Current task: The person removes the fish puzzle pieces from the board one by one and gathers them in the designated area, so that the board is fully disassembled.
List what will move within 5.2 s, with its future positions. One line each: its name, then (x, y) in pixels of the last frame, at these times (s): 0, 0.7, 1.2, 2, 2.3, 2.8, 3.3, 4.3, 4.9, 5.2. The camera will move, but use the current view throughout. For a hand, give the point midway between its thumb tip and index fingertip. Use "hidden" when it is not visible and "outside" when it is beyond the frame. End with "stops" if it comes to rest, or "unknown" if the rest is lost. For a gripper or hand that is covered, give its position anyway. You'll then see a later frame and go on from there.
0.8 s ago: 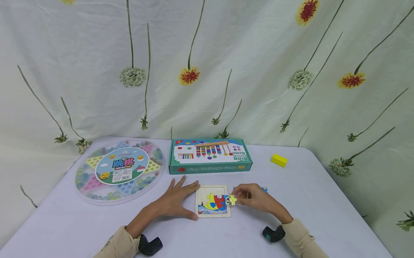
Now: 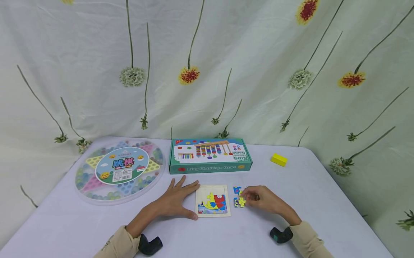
right hand: (235, 200) (237, 201) (236, 201) (221, 192) (211, 194) (207, 196) (207, 198) (207, 196) stops

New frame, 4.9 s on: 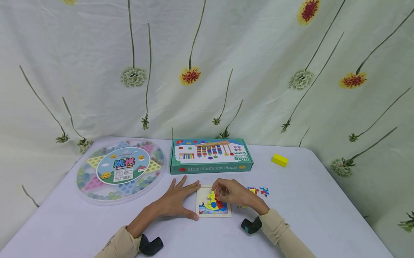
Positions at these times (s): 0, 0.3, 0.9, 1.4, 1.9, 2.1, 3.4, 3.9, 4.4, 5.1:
yellow and blue fish-body puzzle piece: (213, 199) (212, 198) (212, 198) (217, 197) (230, 196) (235, 197) (254, 202) stops
right hand: (206, 194) (205, 194) (206, 193) (211, 192) (224, 192) (229, 193) (248, 198) stops

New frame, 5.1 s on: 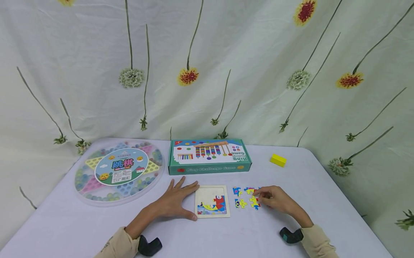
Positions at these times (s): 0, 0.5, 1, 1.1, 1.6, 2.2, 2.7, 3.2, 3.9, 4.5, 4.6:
red fish-head puzzle piece: (219, 201) (219, 201) (219, 201) (219, 201) (219, 201) (220, 200) (219, 200) (219, 200) (220, 198) (230, 194) (232, 194)
right hand: (248, 198) (238, 193) (217, 196) (215, 197) (213, 200) (212, 201) (212, 201) (212, 201) (212, 198) (222, 195) (225, 195)

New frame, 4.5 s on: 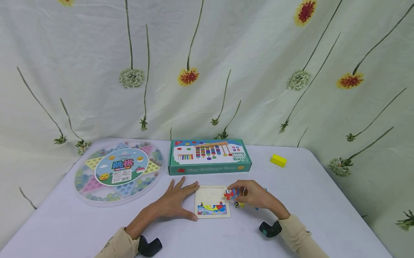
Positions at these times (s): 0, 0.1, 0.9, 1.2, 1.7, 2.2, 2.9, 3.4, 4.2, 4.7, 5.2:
red fish-head puzzle piece: (230, 194) (232, 194) (252, 197) (257, 198) (264, 201) (266, 203) stops
right hand: (222, 195) (225, 195) (245, 197) (250, 198) (257, 201) (259, 203) (261, 203) (261, 202) (256, 196) (231, 190) (210, 196)

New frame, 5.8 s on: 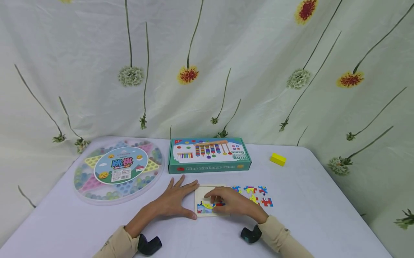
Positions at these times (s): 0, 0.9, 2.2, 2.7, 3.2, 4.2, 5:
blue corner puzzle piece: (201, 208) (201, 208) (201, 207) (201, 208) (202, 207) (201, 206) (214, 203)

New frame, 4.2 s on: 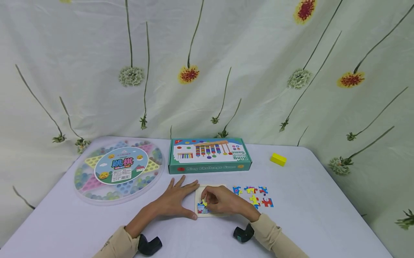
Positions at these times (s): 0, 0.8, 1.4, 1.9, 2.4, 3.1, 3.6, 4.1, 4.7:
blue corner puzzle piece: (202, 206) (214, 203) (227, 205) (235, 208) (242, 214) stops
right hand: (196, 203) (207, 200) (221, 201) (230, 204) (235, 210) (236, 212) (237, 212) (235, 206) (211, 202)

